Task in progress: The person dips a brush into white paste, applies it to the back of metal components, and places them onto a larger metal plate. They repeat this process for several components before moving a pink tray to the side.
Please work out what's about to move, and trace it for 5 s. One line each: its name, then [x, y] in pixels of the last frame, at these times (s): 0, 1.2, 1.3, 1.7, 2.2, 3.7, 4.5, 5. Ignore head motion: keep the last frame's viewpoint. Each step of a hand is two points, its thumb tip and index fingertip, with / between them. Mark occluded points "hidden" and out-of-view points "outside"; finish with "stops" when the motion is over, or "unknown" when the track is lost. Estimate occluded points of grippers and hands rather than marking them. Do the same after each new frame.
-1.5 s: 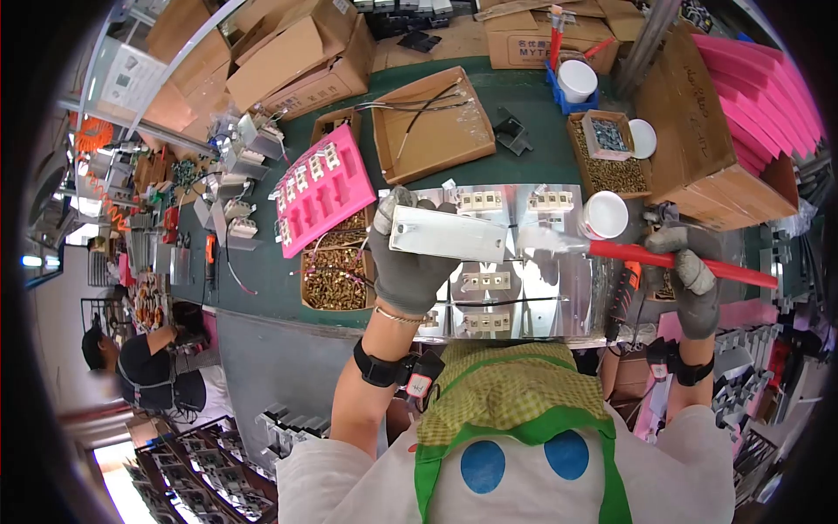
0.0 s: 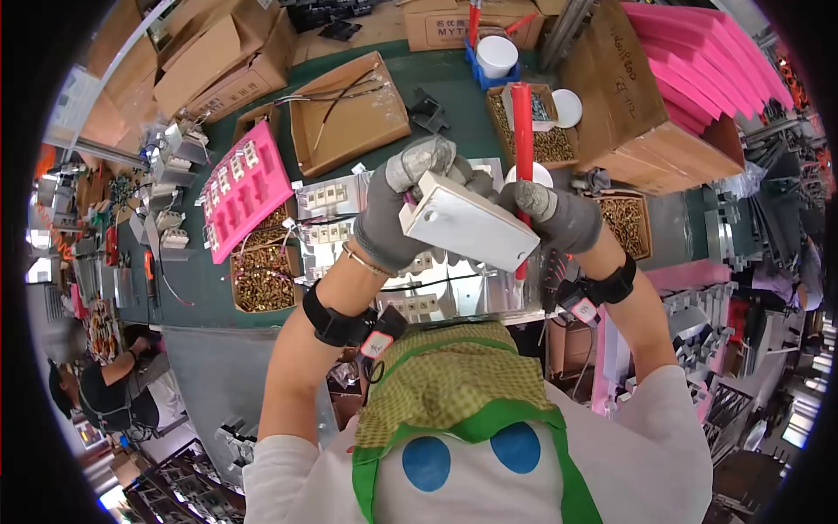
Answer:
red-handled brush: [524, 164] [486, 208] [486, 206] [534, 201] [574, 236] [587, 193] [444, 257] [437, 284]
rectangular metal-backed white component: [209, 236] [209, 236] [209, 236] [186, 239] [211, 238] [326, 254] [342, 258] [327, 257]
left hand: [425, 143]/[428, 179] [448, 214]/[439, 203] [448, 215]/[437, 201] [212, 212]/[206, 215] [206, 228]/[209, 231] [281, 240]/[299, 229] [292, 230]/[314, 229] [284, 237]/[298, 234]
right hand: [514, 193]/[486, 212] [492, 223]/[494, 208] [489, 222]/[491, 207] [526, 221]/[527, 205] [564, 242]/[570, 235] [607, 193]/[594, 196] [493, 255]/[466, 242] [459, 305]/[449, 266]

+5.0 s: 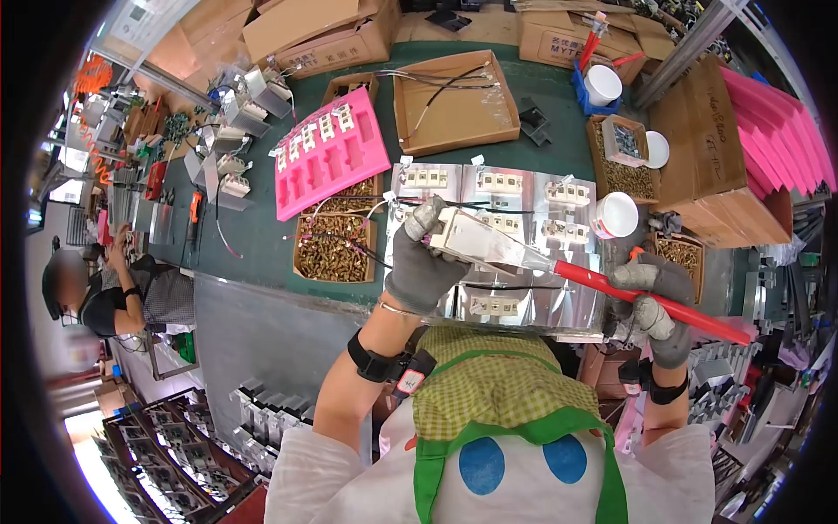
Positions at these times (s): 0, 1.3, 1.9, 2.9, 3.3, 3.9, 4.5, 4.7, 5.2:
red-handled brush: [615, 288] [643, 297] [663, 299] outside outside [657, 510] [661, 380] [643, 355] [601, 277]
rectangular metal-backed white component: [482, 241] [505, 255] [511, 252] [634, 402] [658, 456] [669, 430] [631, 402] [614, 391] [583, 282]
left hand: [432, 208]/[448, 209] [466, 221]/[480, 220] [449, 207]/[477, 214] [634, 369]/[653, 354] [676, 429]/[683, 411] [673, 408]/[679, 394] [670, 358]/[646, 369] [623, 385]/[602, 352] [562, 285]/[558, 276]
right hand: [641, 308]/[621, 275] [683, 313]/[655, 286] [701, 314]/[673, 286] outside/[653, 501] outside outside/[663, 509] [656, 394]/[623, 383] [633, 382]/[606, 368] [595, 291]/[603, 277]

